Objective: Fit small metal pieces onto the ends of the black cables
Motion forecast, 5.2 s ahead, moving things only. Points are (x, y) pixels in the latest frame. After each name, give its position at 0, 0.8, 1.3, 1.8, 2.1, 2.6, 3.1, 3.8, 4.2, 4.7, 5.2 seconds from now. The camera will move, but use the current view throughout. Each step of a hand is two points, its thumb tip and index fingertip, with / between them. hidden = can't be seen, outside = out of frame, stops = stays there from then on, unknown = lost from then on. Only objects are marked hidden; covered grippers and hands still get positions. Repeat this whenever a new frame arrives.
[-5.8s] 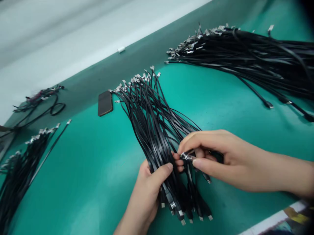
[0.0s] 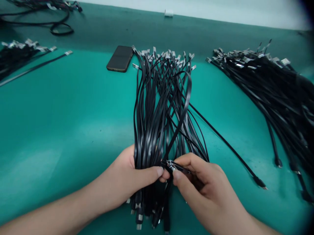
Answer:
small metal clipper: (177, 168) (187, 153) (182, 160) (175, 166) (174, 166) (175, 167) (176, 163) (171, 166) (172, 167) (172, 167) (176, 154)
left hand: (167, 168)/(166, 170) (171, 170)/(169, 167) (171, 172)/(164, 172) (171, 170)/(162, 170) (172, 171)/(163, 170) (172, 171)/(165, 169) (170, 168)/(169, 174) (172, 169)/(166, 176) (174, 176)/(168, 172) (174, 174)/(167, 172) (174, 177)/(169, 159)
right hand: (172, 167)/(168, 175) (188, 154)/(180, 156) (179, 160)/(174, 162) (170, 168)/(165, 173) (170, 169)/(167, 178) (170, 167)/(166, 177) (173, 165)/(168, 168) (170, 167)/(165, 176) (169, 170)/(166, 176) (171, 168)/(168, 180) (174, 157)/(168, 155)

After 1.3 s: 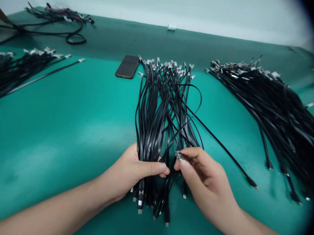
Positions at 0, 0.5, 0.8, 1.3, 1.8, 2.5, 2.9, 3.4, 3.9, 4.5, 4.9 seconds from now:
small metal clipper: (183, 157) (176, 164) (175, 164) (176, 165) (177, 161) (173, 163) (173, 164) (173, 165) (178, 151) (186, 154) (176, 162)
left hand: (173, 166)/(167, 167) (173, 166)/(165, 165) (173, 166)/(165, 166) (173, 166)/(167, 165) (172, 164)/(171, 169) (174, 164)/(168, 170) (175, 170)/(170, 168) (175, 169)/(169, 167) (175, 172)/(171, 156) (169, 165)/(165, 160) (169, 166)/(167, 159)
right hand: (179, 158)/(175, 159) (171, 165)/(166, 170) (171, 166)/(169, 174) (172, 164)/(168, 173) (174, 162)/(170, 165) (171, 164)/(167, 172) (171, 167)/(168, 173) (172, 166)/(170, 176) (176, 154)/(171, 152) (187, 157)/(181, 152) (178, 163)/(173, 165)

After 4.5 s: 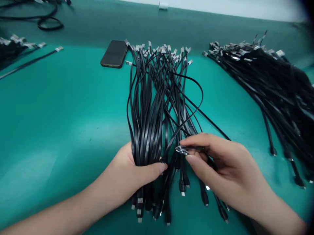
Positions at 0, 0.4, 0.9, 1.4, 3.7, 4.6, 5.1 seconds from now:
small metal clipper: (186, 150) (176, 159) (175, 158) (174, 159) (177, 155) (176, 176) (192, 153)
right hand: (187, 152)/(180, 148) (177, 161)/(172, 162) (176, 159)/(170, 162) (177, 161)/(169, 162) (183, 152)/(177, 161) (182, 164)/(162, 174) (202, 142)/(176, 151)

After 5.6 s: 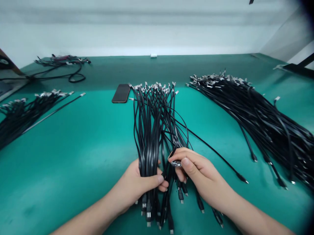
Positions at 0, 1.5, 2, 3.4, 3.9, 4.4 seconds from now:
small metal clipper: (177, 164) (172, 171) (179, 161) (170, 168) (169, 168) (171, 164)
left hand: (168, 174)/(159, 165) (167, 172)/(161, 172) (167, 172)/(160, 171) (169, 168)/(163, 167) stops
right hand: (180, 156)/(169, 164) (168, 172)/(172, 178) (176, 161)/(180, 167) (170, 168)/(168, 169) (171, 169)/(168, 173) (172, 165)/(171, 170)

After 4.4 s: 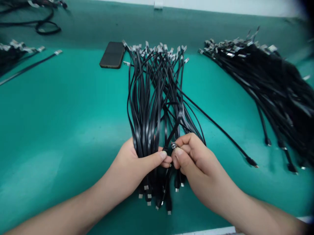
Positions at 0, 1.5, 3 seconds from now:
bundle of flat black cables: (147, 117) (145, 120) (147, 126)
small metal clipper: (175, 146) (192, 150) (194, 138)
left hand: (172, 151)/(164, 150) (167, 148)/(158, 150) (167, 158)/(161, 155)
right hand: (176, 147)/(175, 152) (191, 151)/(190, 149) (193, 134)/(194, 138)

